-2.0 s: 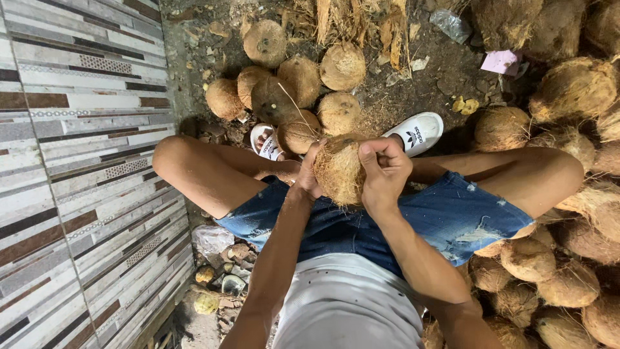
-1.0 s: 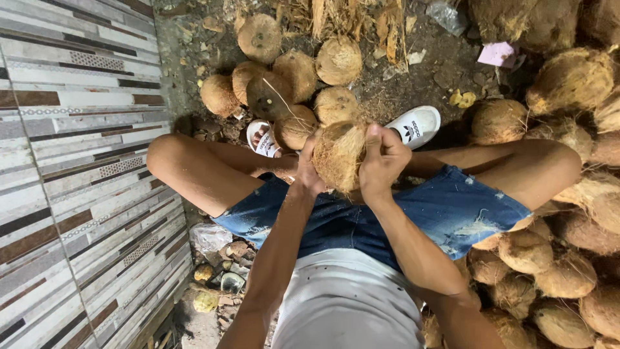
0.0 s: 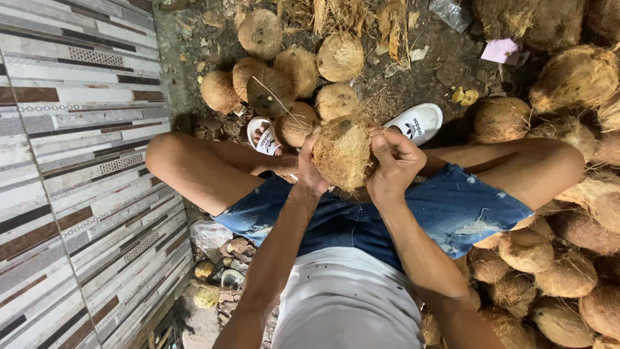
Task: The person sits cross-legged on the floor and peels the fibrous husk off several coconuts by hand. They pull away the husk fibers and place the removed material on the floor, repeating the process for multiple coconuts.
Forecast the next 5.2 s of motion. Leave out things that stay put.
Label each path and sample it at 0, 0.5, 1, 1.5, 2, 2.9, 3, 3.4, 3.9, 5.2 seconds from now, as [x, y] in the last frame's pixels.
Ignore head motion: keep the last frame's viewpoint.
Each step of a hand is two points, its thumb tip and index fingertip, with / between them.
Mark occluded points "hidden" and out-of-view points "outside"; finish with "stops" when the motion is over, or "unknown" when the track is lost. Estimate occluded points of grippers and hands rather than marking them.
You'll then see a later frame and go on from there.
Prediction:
brown fibrous coconut: [342, 153] [334, 156] [339, 156] [334, 163] [340, 133] [324, 108] [323, 107] [327, 104] [330, 98] [334, 103]
left hand: [323, 132]/[334, 126] [315, 128]/[332, 125] [318, 130]/[342, 127] [316, 134]/[339, 131] [330, 110]/[354, 117] [331, 67]/[316, 76] [331, 66]/[328, 81] [335, 67]/[332, 75] [339, 62]/[333, 70] [347, 82]/[328, 74]
right hand: [376, 141]/[378, 141] [364, 146]/[354, 148] [368, 133]/[362, 137] [352, 169]/[348, 164] [378, 106]/[366, 129] [325, 101]/[322, 93] [326, 95]/[324, 96] [331, 80]/[330, 98] [333, 91]/[334, 109] [335, 101]/[330, 107]

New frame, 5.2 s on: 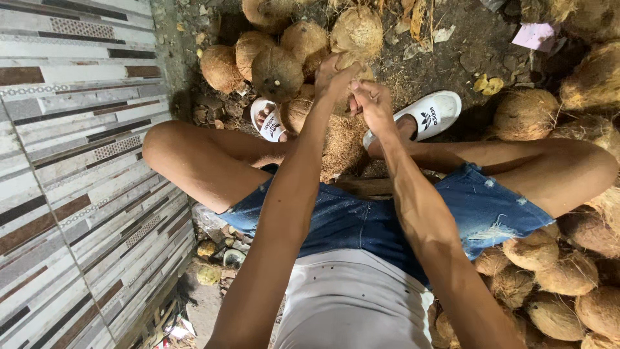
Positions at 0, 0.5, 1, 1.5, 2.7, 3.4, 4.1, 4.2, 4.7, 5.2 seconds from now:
brown fibrous coconut: [349, 89] [349, 84] [349, 89] [348, 95] [345, 79] [344, 70] [336, 71] [333, 74] [333, 79] [337, 72]
tuft of coconut husk fibers: hidden hidden hidden hidden hidden [396, 111] outside outside outside hidden
left hand: [364, 66]/[343, 54] [367, 68]/[350, 54] [361, 66]/[350, 60] [336, 53]/[338, 53] [357, 60]/[321, 54] [357, 72]/[309, 57] [349, 74]/[304, 61] [349, 78]/[304, 64] [349, 86]/[302, 72] [346, 73]/[301, 66]
right hand: [351, 88]/[344, 94] [352, 87]/[352, 114] [348, 86]/[359, 117] [348, 106]/[352, 129] [357, 120]/[367, 141] [385, 113]/[394, 132] outside outside outside outside

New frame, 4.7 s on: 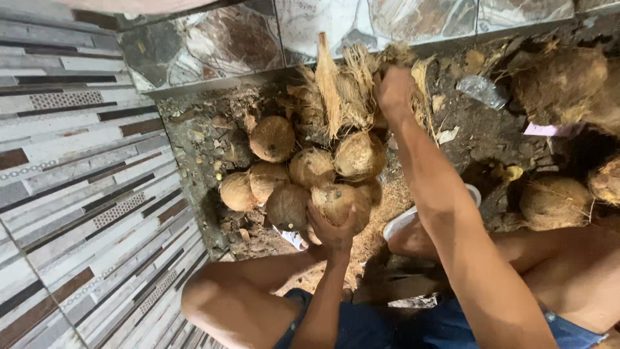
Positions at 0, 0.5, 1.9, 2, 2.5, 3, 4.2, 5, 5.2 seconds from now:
brown fibrous coconut: [341, 207] [344, 205] [367, 235] [362, 234] [361, 232] stops
left hand: [358, 213]/[311, 205] [352, 207]/[309, 202] [376, 248]/[349, 221] [381, 256]/[341, 212] [387, 267]/[351, 213] [394, 245]/[357, 209] [387, 243]/[360, 205] [386, 236]/[364, 202] [383, 229]/[365, 203]
right hand: [374, 79]/[379, 88] [380, 131]/[387, 108] [356, 259]/[387, 225] [356, 260]/[383, 223] [363, 262]/[385, 219] [378, 232]/[387, 232] [372, 227]/[381, 236] [371, 233]/[383, 246] [374, 237]/[387, 250]

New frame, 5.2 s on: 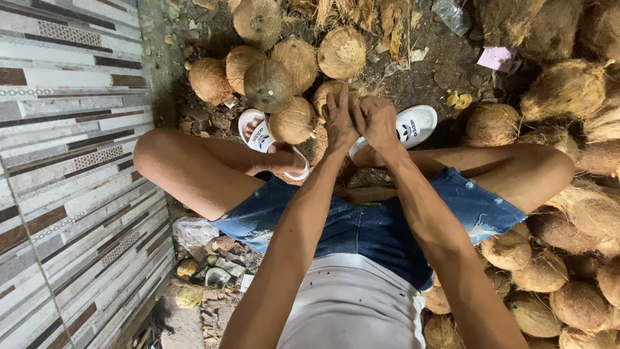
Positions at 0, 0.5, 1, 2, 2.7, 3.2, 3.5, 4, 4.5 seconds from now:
left hand: [359, 110]/[345, 84] [368, 114]/[349, 85] [365, 108]/[351, 87] [365, 122]/[356, 85] [363, 127]/[353, 91] [360, 111]/[351, 84] [365, 113]/[354, 85] [355, 110]/[352, 80] [370, 115]/[353, 84]
right hand: [354, 104]/[363, 120] [357, 88]/[365, 104] [360, 110]/[367, 127] [369, 96]/[380, 117] [359, 116]/[373, 132] [367, 97]/[376, 125] [370, 103]/[378, 126] [363, 114]/[371, 129] [373, 88]/[374, 122]

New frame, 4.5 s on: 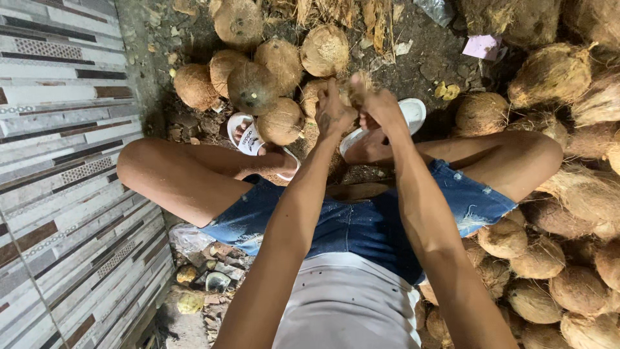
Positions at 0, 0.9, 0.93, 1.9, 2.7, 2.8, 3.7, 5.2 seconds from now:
tuft of coconut husk fibers: hidden hidden hidden hidden [349, 111] [348, 107] [362, 100] outside
left hand: [356, 111]/[337, 82] [339, 113]/[324, 76] [334, 99]/[322, 74] [350, 93]/[326, 91] [333, 75]/[311, 83] [334, 80]/[308, 86] [322, 75]/[294, 86] [331, 104]/[297, 96]
right hand: [355, 85]/[359, 118] [330, 95]/[332, 105] [330, 94]/[332, 105] [332, 121]/[338, 129] [343, 116]/[344, 119] [341, 110]/[340, 116] [358, 108]/[360, 106] outside

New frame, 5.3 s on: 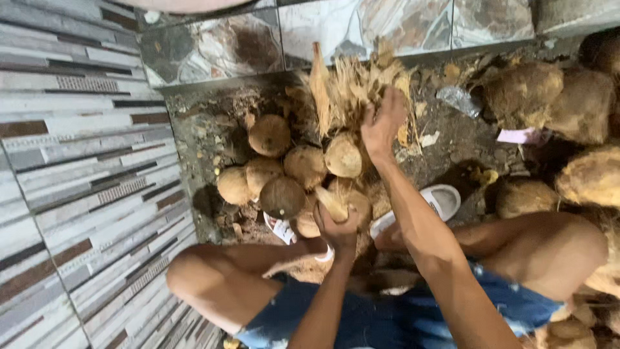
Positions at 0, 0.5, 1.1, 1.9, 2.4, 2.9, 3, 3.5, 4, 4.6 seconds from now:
brown fibrous coconut: [344, 207] [341, 208] [348, 216] [348, 209] [344, 220] [347, 214] [347, 213] [347, 217] [347, 219] [340, 220]
left hand: [353, 209]/[322, 202] [361, 219]/[327, 202] [356, 219]/[336, 189] [371, 225]/[340, 192] [372, 227]/[337, 195] [361, 218]/[341, 188] [361, 219]/[341, 188] [374, 231]/[342, 192] [366, 237]/[342, 193] [359, 232]/[324, 203]
right hand: [371, 105]/[381, 85] [359, 207]/[358, 192] [337, 203]/[344, 197] [364, 189]/[362, 195] [342, 205]/[341, 204] [360, 188]/[359, 182] [361, 188]/[361, 178] [356, 191]/[355, 201] [350, 201]/[351, 210] [345, 209]/[346, 219]

